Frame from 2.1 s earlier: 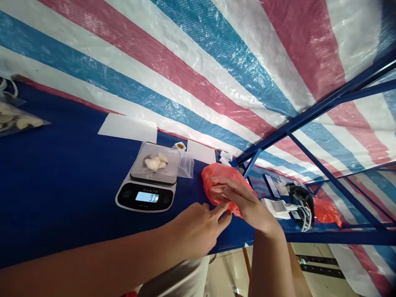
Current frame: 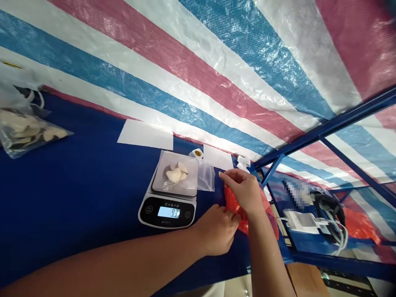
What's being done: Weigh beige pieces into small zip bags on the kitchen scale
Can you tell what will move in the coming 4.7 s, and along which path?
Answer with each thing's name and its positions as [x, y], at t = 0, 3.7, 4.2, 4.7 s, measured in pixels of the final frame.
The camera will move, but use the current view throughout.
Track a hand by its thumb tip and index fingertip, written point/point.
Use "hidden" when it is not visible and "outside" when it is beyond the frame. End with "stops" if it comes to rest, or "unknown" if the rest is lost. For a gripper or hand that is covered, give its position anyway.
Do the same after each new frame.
red plastic bag: [251, 210] [252, 219] [246, 213] [238, 226]
beige piece: hidden hidden [237, 241] [230, 188]
left hand: [233, 234]/[235, 223] [236, 246]/[234, 237] [227, 260]/[227, 246] [226, 263]/[226, 248]

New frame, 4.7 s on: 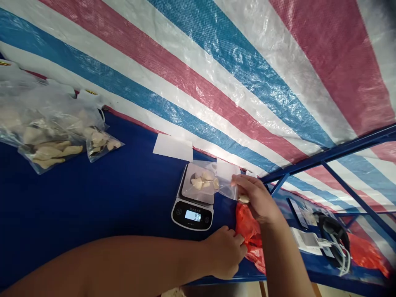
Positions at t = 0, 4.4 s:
red plastic bag: [249, 233] [248, 223]
small clear zip bag: [209, 181] [70, 137]
beige piece: [244, 199] [251, 190]
right hand: [230, 174]/[231, 185] [254, 168]/[253, 178]

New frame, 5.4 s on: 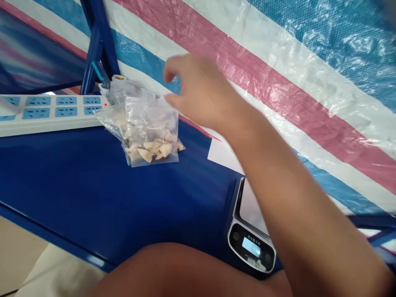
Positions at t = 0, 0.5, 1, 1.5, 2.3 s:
right hand: [187, 80]/[178, 85] outside unknown

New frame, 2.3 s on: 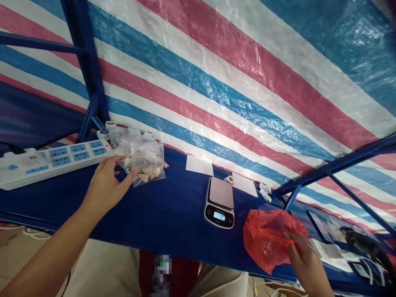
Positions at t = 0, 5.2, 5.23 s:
red plastic bag: [271, 237] [283, 251] [274, 247]
small clear zip bag: [148, 163] [281, 203] [269, 197]
small clear zip bag: hidden [298, 190] [286, 185]
left hand: [139, 170]/[127, 158] [259, 208]/[261, 195] [248, 201]/[250, 188]
right hand: [287, 241]/[280, 233] [304, 218]/[288, 207] [295, 211]/[280, 202]

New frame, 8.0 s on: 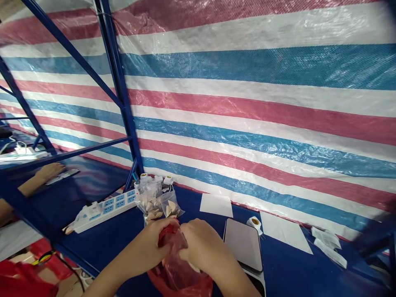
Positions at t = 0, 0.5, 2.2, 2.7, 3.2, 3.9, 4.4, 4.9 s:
red plastic bag: [179, 268] [176, 274] [165, 275] [165, 276] [165, 276] [151, 270] [157, 274] [302, 254]
small clear zip bag: [179, 257] [181, 263] [169, 253] [170, 254] [172, 255] [167, 245] [269, 258] outside
small clear zip bag: hidden hidden hidden hidden hidden hidden [285, 266] outside
left hand: [171, 243]/[183, 229] [171, 238]/[180, 233] [163, 232]/[165, 235] [162, 233]/[164, 238] [167, 234]/[168, 239] [151, 232]/[157, 210] [170, 219]/[178, 208] [358, 194]/[347, 181]
right hand: [184, 253]/[184, 248] [176, 257]/[179, 236] unknown

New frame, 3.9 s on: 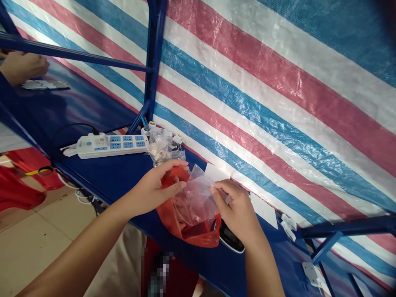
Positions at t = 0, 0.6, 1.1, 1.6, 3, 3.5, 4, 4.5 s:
red plastic bag: [187, 214] [203, 221] [310, 232] [335, 274] [318, 256] stops
small clear zip bag: [198, 198] [279, 229] [311, 294] outside [226, 192] [232, 199] [241, 201] [241, 197]
small clear zip bag: hidden [293, 237] outside outside [179, 190] [180, 192] stops
left hand: [186, 183]/[187, 165] [219, 179]/[219, 171] outside/[392, 199] [318, 253]/[316, 244] [198, 204]/[199, 190] [199, 211]/[204, 199] [196, 199]/[202, 191] [197, 205]/[203, 194]
right hand: [212, 190]/[209, 196] [310, 249]/[304, 248] unknown

